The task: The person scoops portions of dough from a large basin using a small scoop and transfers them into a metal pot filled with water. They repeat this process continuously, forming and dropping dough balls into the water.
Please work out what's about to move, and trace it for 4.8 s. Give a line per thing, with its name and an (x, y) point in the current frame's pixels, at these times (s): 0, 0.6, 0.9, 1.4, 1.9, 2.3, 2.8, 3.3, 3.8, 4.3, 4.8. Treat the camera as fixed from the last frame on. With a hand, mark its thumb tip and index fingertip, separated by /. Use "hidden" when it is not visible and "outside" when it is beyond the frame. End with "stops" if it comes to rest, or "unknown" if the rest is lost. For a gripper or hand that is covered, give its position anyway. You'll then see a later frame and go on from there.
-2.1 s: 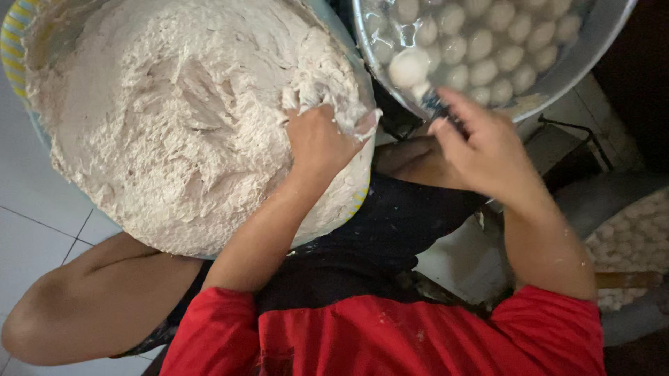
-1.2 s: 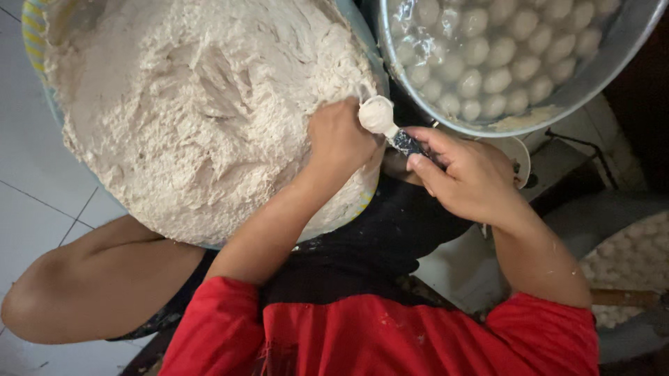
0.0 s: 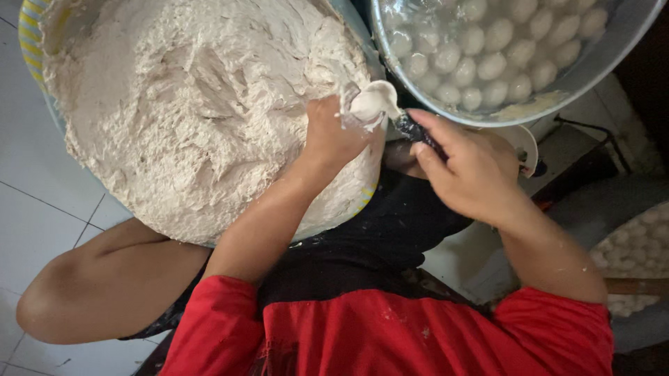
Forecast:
small white scoop with black handle: (398, 117) (472, 52) (401, 113) (446, 77) (399, 118) (399, 119) (469, 1) (397, 119) (451, 76) (401, 122) (441, 70)
left hand: (380, 123)/(367, 103) (378, 102)/(353, 113) (383, 113)/(367, 98) (386, 117)/(354, 124) (383, 120)/(367, 104) (380, 122)/(358, 111) (376, 118)/(366, 113) (379, 118)/(366, 106) (380, 115)/(348, 121) (384, 124)/(371, 104) (368, 143)/(341, 142)
right hand: (415, 148)/(412, 112) (477, 86)/(484, 43) (425, 146)/(419, 108) (458, 115)/(455, 70) (421, 153)/(414, 116) (424, 145)/(408, 117) (474, 40)/(486, 2) (419, 148)/(413, 116) (461, 110)/(458, 80) (423, 151)/(418, 120) (456, 101)/(446, 72)

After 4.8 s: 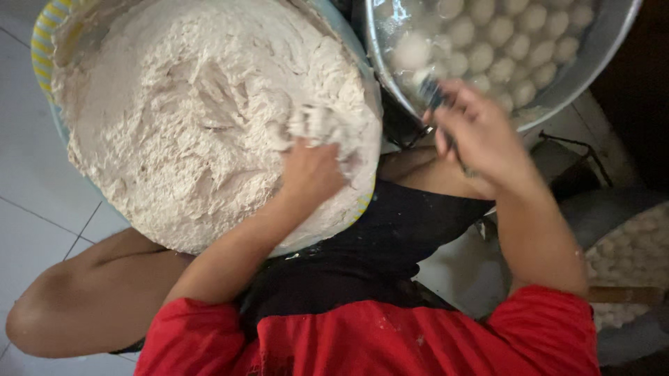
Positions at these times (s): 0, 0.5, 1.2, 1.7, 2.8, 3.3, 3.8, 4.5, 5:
small white scoop with black handle: (426, 86) outside (397, 122) (425, 88) (428, 85) (400, 125) (383, 147) (527, 26) (533, 85)
left hand: (360, 154)/(334, 153) (370, 122)/(334, 132) (376, 124)/(366, 110) (377, 120)/(347, 124) (383, 131)/(351, 139) (373, 131)/(361, 117) (342, 142)/(317, 133) (387, 149)/(347, 142) (374, 193)/(338, 170)
right hand: (441, 113)/(431, 88) (485, 46)/(497, 11) (418, 150)/(414, 120) (438, 119)/(432, 86) (438, 120)/(438, 79) (422, 153)/(419, 115) (406, 168)/(392, 144) (533, 66)/(540, 31) (524, 119)/(534, 103)

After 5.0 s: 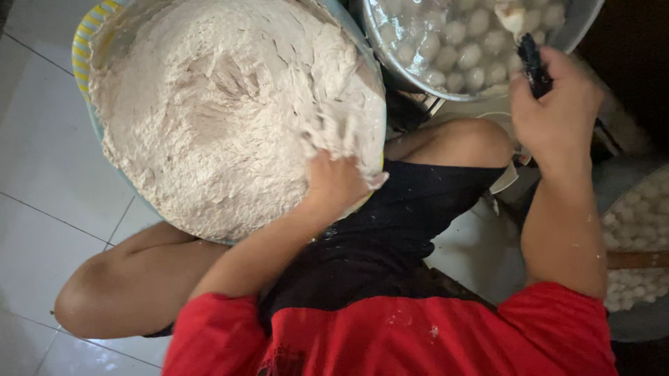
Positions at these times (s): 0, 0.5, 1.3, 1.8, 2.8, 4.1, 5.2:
small white scoop with black handle: (524, 42) (508, 59) (497, 52) (395, 126) (396, 122) (406, 124) (398, 130)
left hand: (382, 170)/(346, 153) (350, 52)/(318, 54) (381, 117)/(358, 124) (383, 124)/(374, 120) (385, 125)/(378, 117) (383, 126)/(364, 120) (374, 126)/(365, 121)
right hand: (518, 75)/(527, 59) (505, 88)/(520, 57) (502, 82)/(511, 59) (414, 148)/(409, 119) (415, 147)/(409, 116) (427, 146)/(412, 122) (419, 149)/(403, 132)

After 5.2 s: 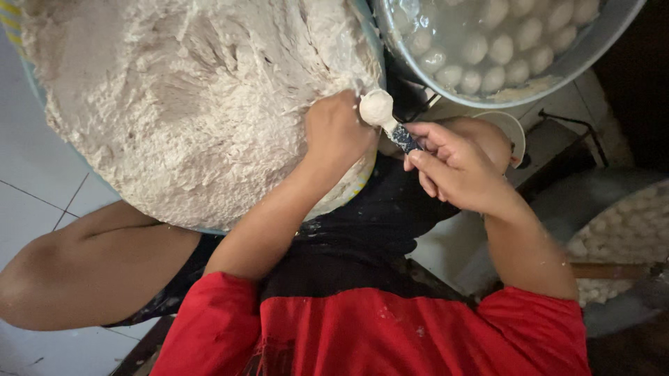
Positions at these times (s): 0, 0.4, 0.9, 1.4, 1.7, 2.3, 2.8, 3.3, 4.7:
small white scoop with black handle: (394, 129) (461, 27) (499, 2) (394, 107) (440, 83) (407, 100) (461, 63) (416, 97) (392, 125)
left hand: (368, 119)/(358, 113) (354, 111)/(328, 118) (364, 95)/(348, 94) (377, 102)/(369, 98) (378, 94)/(342, 101) (382, 108)/(367, 88) (390, 100)/(352, 106) (390, 101)/(378, 90) (375, 117)/(359, 106)
right hand: (415, 154)/(400, 132) (471, 69)/(471, 28) (501, 47)/(513, 21) (415, 133)/(411, 101) (457, 116)/(453, 82) (424, 129)/(423, 95) (470, 100)/(477, 60) (431, 128)/(432, 92) (411, 150)/(396, 123)

